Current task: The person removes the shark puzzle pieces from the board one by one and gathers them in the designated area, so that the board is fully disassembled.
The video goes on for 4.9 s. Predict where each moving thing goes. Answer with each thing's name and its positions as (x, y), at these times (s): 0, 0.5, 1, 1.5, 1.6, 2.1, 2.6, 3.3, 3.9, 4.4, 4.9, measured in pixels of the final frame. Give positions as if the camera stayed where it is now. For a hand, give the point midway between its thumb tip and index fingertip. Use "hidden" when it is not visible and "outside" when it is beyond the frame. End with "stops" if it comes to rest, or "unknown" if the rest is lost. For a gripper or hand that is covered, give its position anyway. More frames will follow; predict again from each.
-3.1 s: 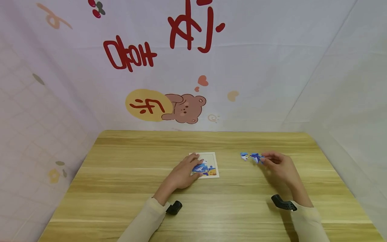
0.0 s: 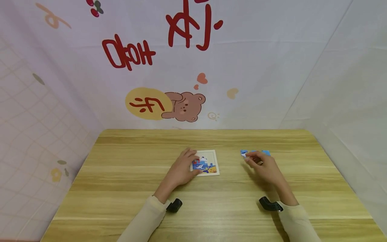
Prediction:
light blue and white puzzle piece: (203, 162) (203, 162) (203, 162) (203, 162) (203, 162) (203, 162) (203, 162) (204, 161) (210, 160) (225, 158) (242, 156)
right hand: (246, 159) (237, 160) (221, 160) (209, 159) (207, 159) (205, 161) (205, 162) (207, 161) (213, 160) (228, 157) (245, 156)

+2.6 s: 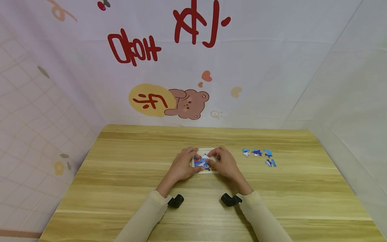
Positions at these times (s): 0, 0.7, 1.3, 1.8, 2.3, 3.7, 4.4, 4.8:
light blue and white puzzle piece: (205, 160) (206, 159) (212, 158) (227, 157) (244, 155) (259, 163) stops
right hand: (207, 160) (209, 159) (216, 158) (230, 156) (248, 155) (263, 162) stops

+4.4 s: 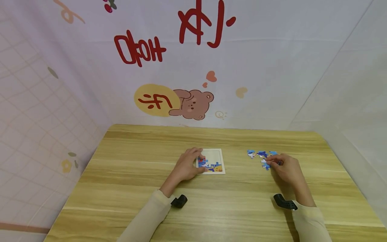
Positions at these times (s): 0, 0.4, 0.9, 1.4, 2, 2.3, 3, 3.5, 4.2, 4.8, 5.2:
blue puzzle piece with red patch: (202, 161) (202, 161) (202, 161) (202, 161) (202, 161) (202, 161) (202, 161) (202, 162) (204, 162) (215, 162) (222, 160)
right hand: (269, 163) (270, 161) (267, 157) (253, 159) (228, 159) (216, 159) (206, 162) (205, 162) (206, 161) (218, 161) (226, 161)

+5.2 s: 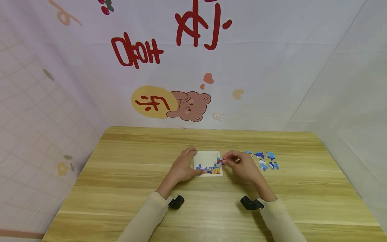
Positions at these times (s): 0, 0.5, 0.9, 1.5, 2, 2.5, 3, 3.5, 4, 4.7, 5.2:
blue puzzle piece with red patch: (220, 161) (232, 162) (243, 162) (251, 164) stops
left hand: (201, 162) (201, 162) (201, 162) (201, 162) (201, 162) (201, 162) (201, 162) (202, 163) (209, 174) stops
right hand: (224, 162) (236, 162) (247, 163) (255, 165) (255, 164) (256, 161) (252, 153) (229, 159) (217, 169) stops

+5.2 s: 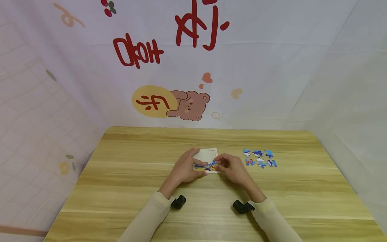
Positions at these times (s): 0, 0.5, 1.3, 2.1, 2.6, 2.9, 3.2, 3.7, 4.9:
puzzle piece with orange fish: (214, 165) (216, 164) (241, 159) (267, 165) (274, 171) (274, 172) stops
right hand: (215, 165) (218, 165) (244, 160) (272, 165) (279, 170) (279, 171) (279, 172) (279, 168) (233, 156)

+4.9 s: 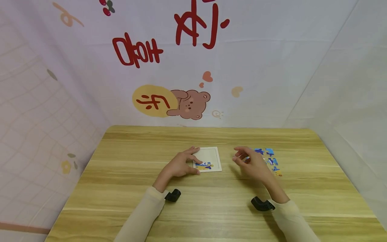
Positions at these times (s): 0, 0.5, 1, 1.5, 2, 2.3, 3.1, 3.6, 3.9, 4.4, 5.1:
blue, white and yellow puzzle piece: (207, 166) (207, 166) (207, 166) (207, 166) (207, 165) (211, 164) (235, 161) (253, 163) (260, 165) (263, 170) (265, 171)
right hand: (234, 155) (214, 159) (207, 167) (208, 167) (210, 167) (214, 165) (239, 162) (257, 166) (265, 167) (269, 170) (269, 172)

